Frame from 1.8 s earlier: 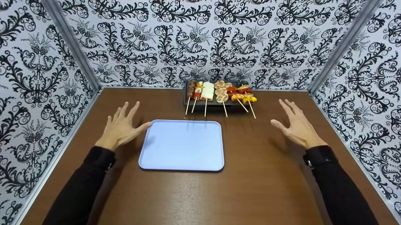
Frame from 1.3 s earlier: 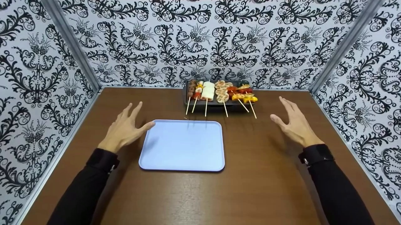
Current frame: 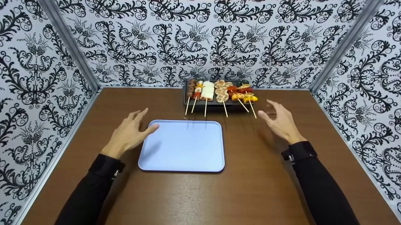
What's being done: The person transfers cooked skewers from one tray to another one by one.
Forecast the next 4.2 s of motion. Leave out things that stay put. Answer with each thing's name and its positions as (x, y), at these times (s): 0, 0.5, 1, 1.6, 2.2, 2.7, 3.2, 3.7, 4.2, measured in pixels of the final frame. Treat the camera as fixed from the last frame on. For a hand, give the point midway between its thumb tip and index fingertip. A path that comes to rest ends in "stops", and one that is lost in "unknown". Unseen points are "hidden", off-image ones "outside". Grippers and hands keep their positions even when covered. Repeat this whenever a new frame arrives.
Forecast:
left hand: (153, 118) (156, 122) (153, 126) (149, 131) (147, 135) stops
right hand: (265, 108) (260, 107) (255, 106) (253, 108) stops

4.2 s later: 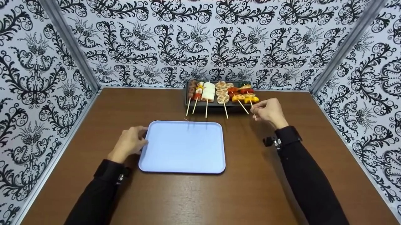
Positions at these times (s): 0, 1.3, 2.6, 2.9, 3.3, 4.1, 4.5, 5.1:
skewer with green, red and yellow peppers: (247, 92) (252, 86) (225, 91) (217, 94) (206, 98) (187, 106) (177, 112) (168, 120)
right hand: (253, 111) (255, 108) (229, 117) (222, 121) (214, 125) (194, 134) (185, 139) (175, 147)

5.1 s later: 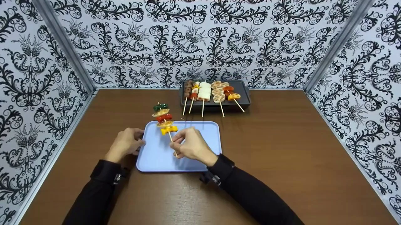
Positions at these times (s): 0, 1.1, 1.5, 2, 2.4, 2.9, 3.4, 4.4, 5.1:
skewer with green, red and yellow peppers: (165, 120) (158, 138) (155, 139) stops
right hand: (172, 146) (164, 163) (158, 166) (154, 165) (160, 161) (168, 148) (180, 133) (211, 112) (227, 106)

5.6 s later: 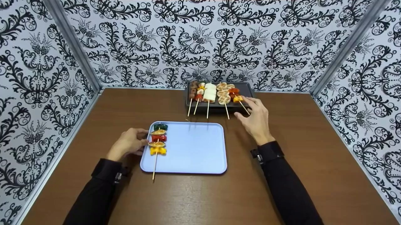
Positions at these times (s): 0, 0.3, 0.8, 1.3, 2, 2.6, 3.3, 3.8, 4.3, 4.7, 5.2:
right hand: (240, 106) (242, 107) (243, 108) (242, 109) (240, 113) (239, 113) (241, 113) (242, 111) (240, 112) (236, 113) (230, 116)

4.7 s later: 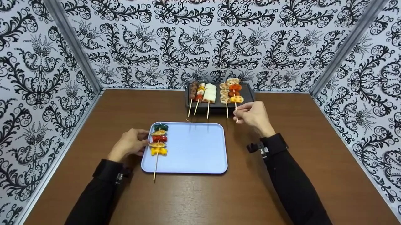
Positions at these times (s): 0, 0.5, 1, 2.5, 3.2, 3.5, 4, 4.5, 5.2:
skewer with lotus root and orange pieces: (235, 91) (229, 92) (221, 94) (196, 107) (186, 115) (183, 120) (180, 124) (177, 131) (174, 137)
right hand: (236, 113) (230, 116) (224, 120) (202, 136) (192, 145) (189, 149) (186, 154) (183, 161) (174, 166)

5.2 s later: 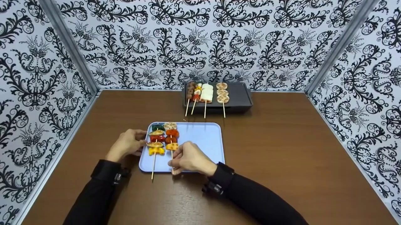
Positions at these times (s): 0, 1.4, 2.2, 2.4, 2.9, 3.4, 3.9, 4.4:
right hand: (172, 165) (188, 142) (210, 119) (215, 117) (225, 112) (224, 108) (226, 108) (228, 111)

